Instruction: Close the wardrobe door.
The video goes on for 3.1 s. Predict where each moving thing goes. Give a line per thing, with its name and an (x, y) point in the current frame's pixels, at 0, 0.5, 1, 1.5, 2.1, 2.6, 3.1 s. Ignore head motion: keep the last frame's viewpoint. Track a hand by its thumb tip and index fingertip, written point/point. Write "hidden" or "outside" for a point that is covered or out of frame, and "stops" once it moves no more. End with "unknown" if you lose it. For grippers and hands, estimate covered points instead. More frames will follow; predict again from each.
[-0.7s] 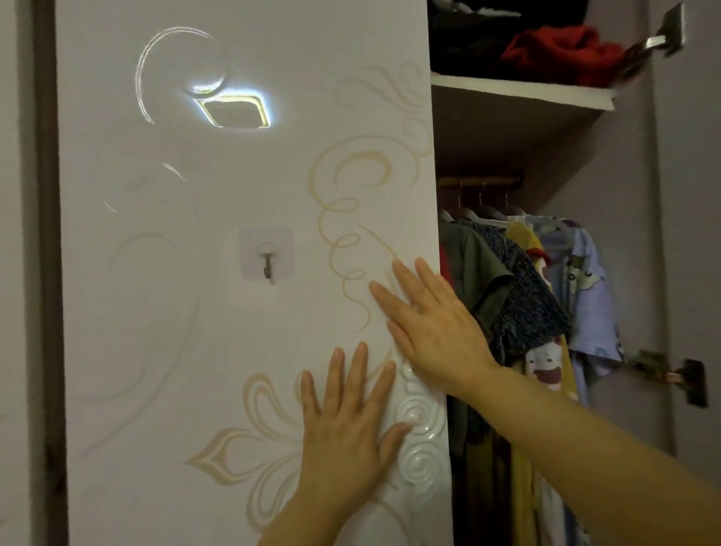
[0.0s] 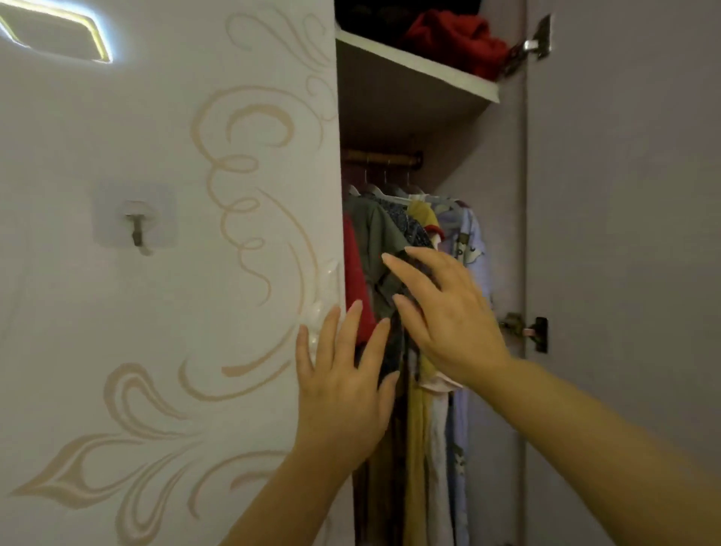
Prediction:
white wardrobe door with gold swirls: (625, 270) (625, 270) (586, 217) (554, 289) (441, 239) (438, 239) (447, 241)
white wardrobe door with gold swirls: (158, 265) (158, 265) (158, 265) (158, 265) (158, 265) (86, 252) (102, 255)
left hand: (388, 373)/(377, 322) outside outside outside (538, 218)/(515, 181) (380, 239)/(382, 206) (355, 249)/(352, 222)
right hand: (396, 291)/(390, 255) outside outside outside (551, 367)/(526, 301) (374, 334)/(379, 291) (354, 325)/(361, 289)

